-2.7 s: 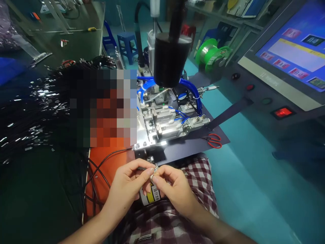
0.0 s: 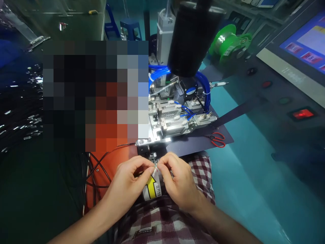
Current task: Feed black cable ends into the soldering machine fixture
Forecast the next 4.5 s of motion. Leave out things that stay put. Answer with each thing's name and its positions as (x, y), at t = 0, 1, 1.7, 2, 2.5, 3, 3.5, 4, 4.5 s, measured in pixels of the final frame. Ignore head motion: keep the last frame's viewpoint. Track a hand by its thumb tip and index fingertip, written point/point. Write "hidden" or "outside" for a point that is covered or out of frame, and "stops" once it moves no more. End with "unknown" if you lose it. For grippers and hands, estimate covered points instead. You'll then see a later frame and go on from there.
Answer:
black cable with stripped end: (154, 168) (153, 169) (154, 169) (155, 167) (152, 160) (154, 155) stops
left hand: (154, 168)/(156, 172) (158, 169)/(155, 173) (156, 172)/(154, 175) (158, 167)/(157, 173) (147, 162)/(150, 161) (141, 161)/(152, 155) stops
right hand: (161, 164)/(160, 171) (160, 164)/(161, 171) (156, 164)/(160, 172) (158, 164)/(160, 170) (161, 154)/(164, 160) (158, 151)/(160, 157) stops

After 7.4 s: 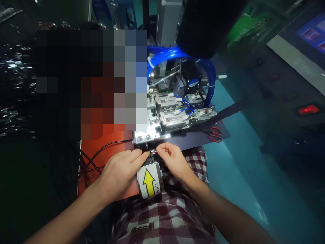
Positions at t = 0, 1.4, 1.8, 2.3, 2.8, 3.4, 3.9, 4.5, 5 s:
black cable with stripped end: (151, 153) (151, 153) (151, 153) (150, 153) (151, 153) (153, 152) (152, 153) (135, 158) (116, 147)
left hand: (141, 160)/(149, 154) (142, 162)/(149, 155) (142, 160)/(149, 155) (138, 167)/(150, 155) (141, 163)/(151, 154) (143, 164)/(151, 154) (143, 163)/(152, 154) (125, 181)/(128, 161) (125, 179)/(127, 161)
right hand: (159, 148)/(158, 153) (155, 147)/(157, 153) (155, 147)/(157, 154) (155, 147)/(157, 153) (156, 147)/(157, 154) (160, 143)/(157, 153) (155, 146)/(156, 154) (160, 144)/(158, 153) (171, 149)/(169, 158)

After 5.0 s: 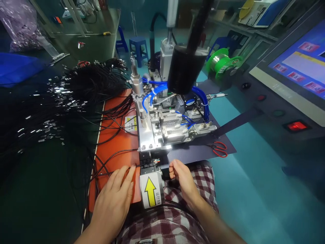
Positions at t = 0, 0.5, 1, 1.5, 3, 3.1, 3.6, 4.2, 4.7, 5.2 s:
black cable with stripped end: hidden (112, 197) (147, 174) (153, 178) (156, 173) (156, 173) (156, 171) (158, 174) (160, 177) (160, 177)
left hand: (130, 185)/(134, 168) (110, 186)/(124, 187) (126, 181)/(131, 177) (146, 185)/(150, 170) (156, 175)/(156, 166) (156, 175)/(156, 167) (158, 173)/(157, 167) (160, 171)/(158, 179) (161, 175)/(160, 181) (161, 174)/(161, 180)
right hand: (173, 160)/(171, 168) (175, 161)/(175, 170) (164, 181)/(163, 167) (155, 178)/(156, 174) (168, 169)/(168, 175) (167, 170)/(168, 175) (162, 172)/(163, 177) (162, 178)/(163, 179) (164, 173)/(166, 181) (164, 175)/(166, 179)

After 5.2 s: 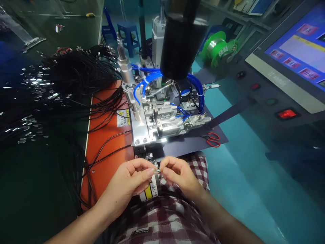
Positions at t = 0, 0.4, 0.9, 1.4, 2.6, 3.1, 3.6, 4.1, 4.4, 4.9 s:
black cable with stripped end: (155, 171) (153, 169) (154, 169) (157, 175) (153, 168) (153, 169) (154, 167) (149, 156) stops
left hand: (156, 168)/(157, 173) (154, 167)/(154, 174) (155, 167)/(154, 175) (158, 174)/(157, 179) (154, 167)/(152, 172) (154, 168)/(152, 174) (155, 169)/(153, 172) (139, 164)/(147, 157) stops
right hand: (160, 169)/(162, 172) (154, 174)/(156, 175) (156, 172)/(159, 174) (161, 171)/(162, 176) (154, 169)/(157, 171) (156, 166)/(157, 171) (157, 163)/(159, 169) (154, 152)/(157, 157) stops

